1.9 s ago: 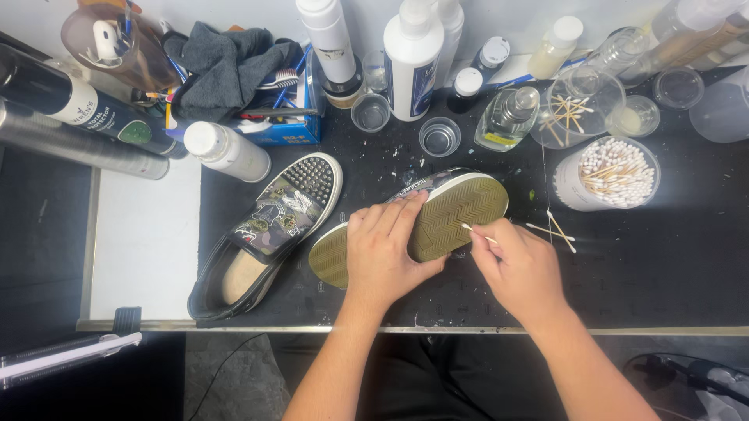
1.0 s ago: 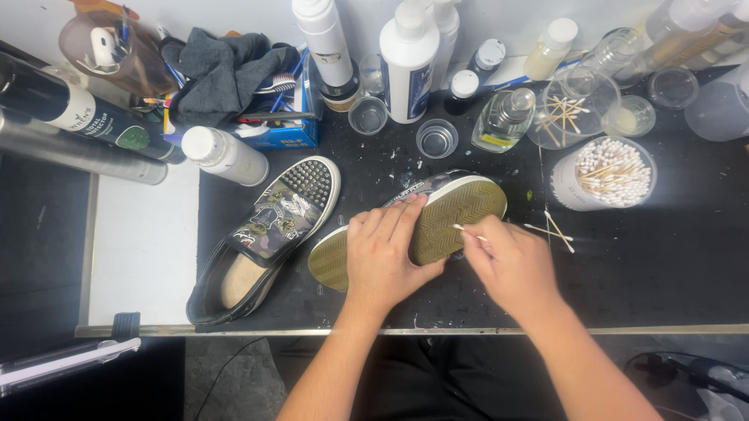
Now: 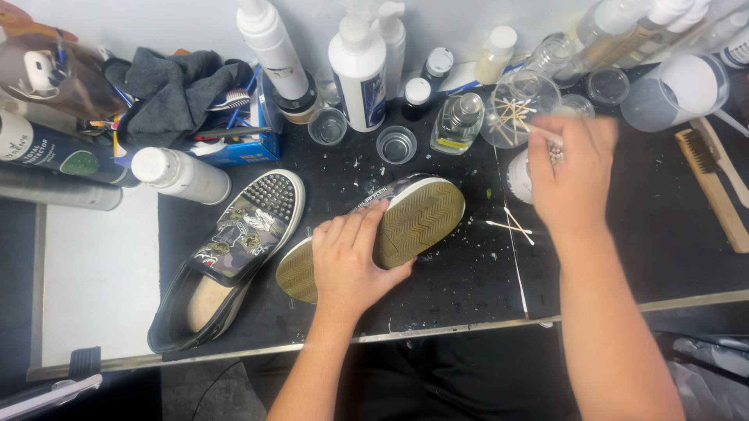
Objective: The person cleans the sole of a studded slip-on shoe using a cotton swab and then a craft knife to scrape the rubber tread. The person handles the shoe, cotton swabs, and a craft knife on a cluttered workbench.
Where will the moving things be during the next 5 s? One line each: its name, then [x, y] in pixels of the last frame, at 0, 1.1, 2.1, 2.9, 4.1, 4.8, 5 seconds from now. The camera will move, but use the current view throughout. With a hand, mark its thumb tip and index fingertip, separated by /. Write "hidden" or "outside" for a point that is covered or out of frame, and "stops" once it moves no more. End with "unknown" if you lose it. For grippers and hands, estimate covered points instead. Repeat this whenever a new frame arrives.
wooden cotton swab: [518, 226] [507, 157] [483, 175] [446, 231] [445, 231] [441, 224] [438, 227]
right hand: [528, 134]/[542, 119] [505, 163]/[511, 158] [484, 179]/[482, 173] [440, 238]/[443, 226] [436, 235]/[440, 226] [439, 231]/[444, 224] [434, 234]/[439, 228]

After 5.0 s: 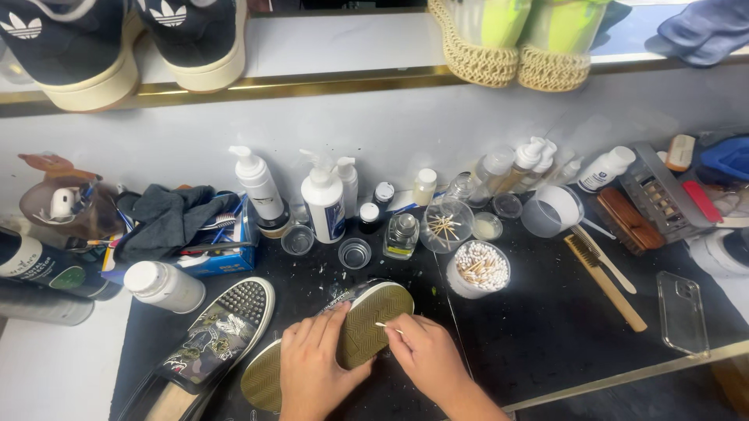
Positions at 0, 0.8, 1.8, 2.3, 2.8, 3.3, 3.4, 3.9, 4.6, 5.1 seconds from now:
studded camouflage slip-on shoe: [339, 341] [338, 343] [322, 349] [328, 351] [330, 345] stops
wooden cotton swab: [392, 329] [390, 331] [424, 333] [399, 331] [402, 331] [401, 330] [401, 330] [394, 330] [392, 328] [400, 331]
left hand: [369, 361]/[346, 304] [368, 365]/[345, 304] [375, 358]/[345, 295] [378, 358]/[347, 300] [380, 355]/[349, 297] [383, 356]/[351, 299] [383, 355]/[350, 297] [380, 354]/[350, 299] [379, 352]/[349, 295] [382, 357]/[332, 286]
right hand: [389, 336]/[393, 330] [391, 335]/[397, 331] [418, 335]/[416, 325] [394, 336]/[397, 329] [396, 334]/[397, 326] [397, 334]/[399, 326] [395, 332]/[396, 324] stops

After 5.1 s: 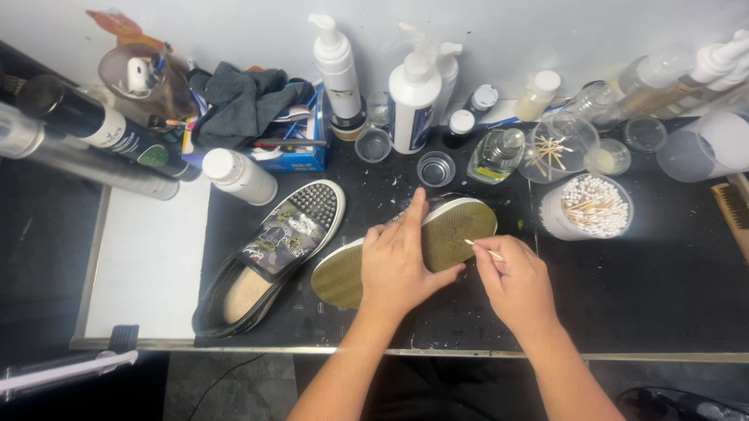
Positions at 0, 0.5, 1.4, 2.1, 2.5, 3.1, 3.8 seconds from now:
wooden cotton swab: [485, 249] [474, 243] [515, 276] [518, 273] [513, 274] [490, 265] [477, 272]
left hand: [459, 272]/[415, 189] [458, 266]/[426, 204] [439, 225]/[426, 204] [403, 247]/[390, 224] [389, 250]/[382, 233] [385, 247]/[378, 232] [385, 246]/[378, 231]
right hand: [475, 248]/[476, 241] [468, 248]/[471, 242] [512, 276]/[515, 271] [512, 273]/[515, 267] [508, 274]/[512, 270] [485, 262]/[487, 253] [467, 270]/[474, 264]

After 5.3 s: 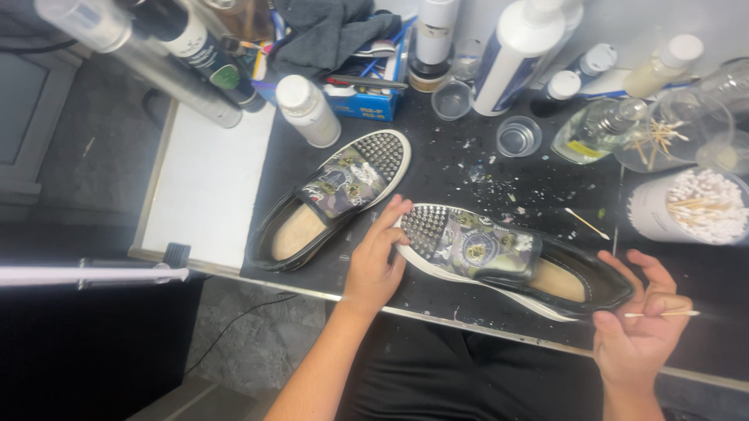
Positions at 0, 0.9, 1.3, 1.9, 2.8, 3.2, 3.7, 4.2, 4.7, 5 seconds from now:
studded camouflage slip-on shoe: [513, 262] [540, 268] [530, 259] [490, 284] [480, 258] [501, 249] [505, 244] [503, 244] [502, 244] [497, 241]
wooden cotton swab: [662, 313] [690, 302] [657, 294] [635, 268] [605, 235] [631, 251] [639, 254] [637, 258] [636, 259] [628, 261]
left hand: [402, 244]/[402, 241] [459, 267]/[441, 205] [455, 241]/[436, 174] [492, 221]/[521, 183] [403, 301]/[395, 250] [412, 243]/[419, 205] [420, 239]/[426, 194] [415, 238]/[424, 193] [410, 235]/[423, 197] [411, 229]/[408, 186]
right hand: [597, 308]/[650, 306] [700, 322]/[655, 301] [639, 297]/[633, 293] [508, 340]/[538, 329] [567, 245]/[590, 236] [593, 255]/[611, 250] [599, 259]/[618, 257] [596, 263]/[619, 260] [595, 264]/[619, 260] [582, 266]/[617, 256]

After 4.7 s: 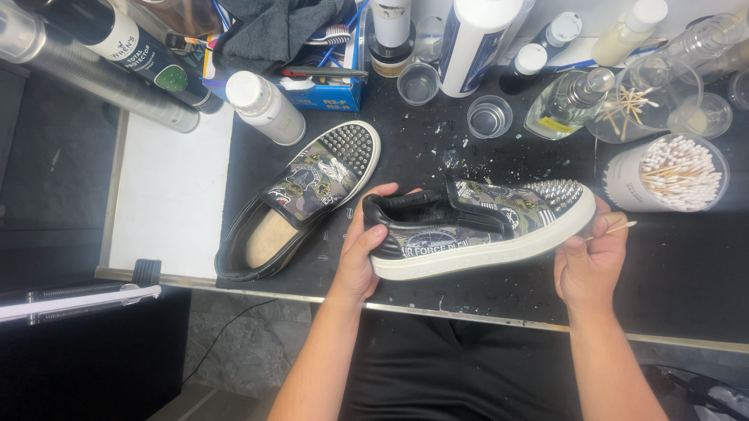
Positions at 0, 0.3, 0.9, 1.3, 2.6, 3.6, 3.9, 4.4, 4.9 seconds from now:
studded camouflage slip-on shoe: [477, 229] [472, 227] [482, 236] [482, 239] [465, 251] [399, 290] [399, 290] [399, 290] [313, 264]
studded camouflage slip-on shoe: [297, 201] [297, 201] [297, 201] [297, 201] [300, 197] [499, 216] [488, 220] [477, 222] [475, 216]
wooden cotton swab: [613, 230] [606, 233] [607, 237] [609, 237] [580, 243] [635, 245] [623, 239] [616, 233] [615, 229]
left hand: [384, 229]/[395, 186] [383, 222]/[378, 177] [455, 279]/[437, 266] [446, 290]/[443, 278] [291, 244]/[286, 229] [458, 183]/[472, 156] [447, 183]/[455, 160] [345, 249]/[350, 222] [253, 244]/[257, 224]
right hand: [573, 239]/[597, 233] [561, 242]/[595, 229] [566, 244]/[591, 237] [569, 235]/[591, 238] [528, 232]/[562, 244] [598, 250]/[612, 249] [580, 235]/[603, 244] [580, 227]/[598, 235] [579, 224]/[595, 232]

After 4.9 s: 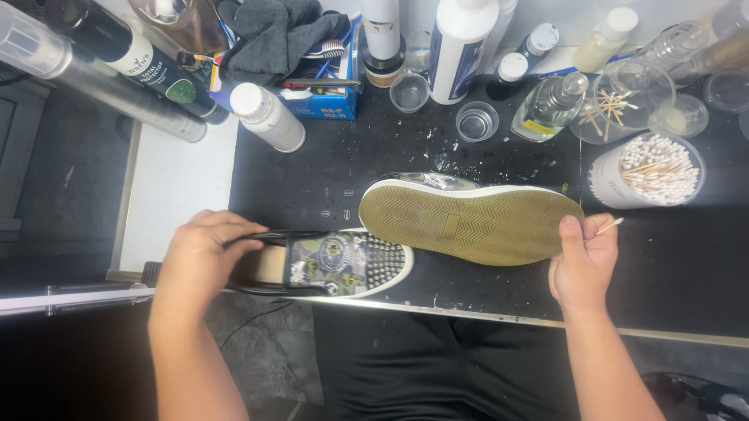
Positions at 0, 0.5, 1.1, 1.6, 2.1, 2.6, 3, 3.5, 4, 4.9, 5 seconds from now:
studded camouflage slip-on shoe: [314, 264] [259, 242] stops
studded camouflage slip-on shoe: [470, 219] [473, 221] [465, 236] [475, 233] [475, 228] [459, 231] [446, 235] [452, 235] [449, 239] [465, 233] [467, 236]
wooden cotton swab: [605, 228] [605, 229] [606, 248] [632, 250] [621, 162] hidden hidden hidden hidden hidden hidden
gray and red craft knife: [321, 82] [321, 82] [321, 82] [321, 82] [321, 82] [321, 82] [316, 83] [407, 96] [508, 183] [513, 215] [507, 220]
left hand: [257, 246]/[261, 227] [229, 219]/[227, 193] [407, 262]/[397, 198] [415, 265]/[404, 190] [418, 261]/[403, 187] [410, 262]/[393, 188] [405, 265]/[388, 191] [409, 274]/[386, 192] [424, 245]/[431, 196] [472, 233]/[465, 213] [468, 235]/[460, 214]
right hand: [570, 224]/[587, 232] [572, 223]/[585, 231] [579, 238]/[590, 249] [626, 251]/[623, 241] [621, 173]/[614, 154] [476, 118]/[489, 98] [342, 100]/[343, 67] [451, 113]/[455, 105] [502, 229]/[498, 202] [537, 218]/[520, 206] [528, 227]/[519, 213]

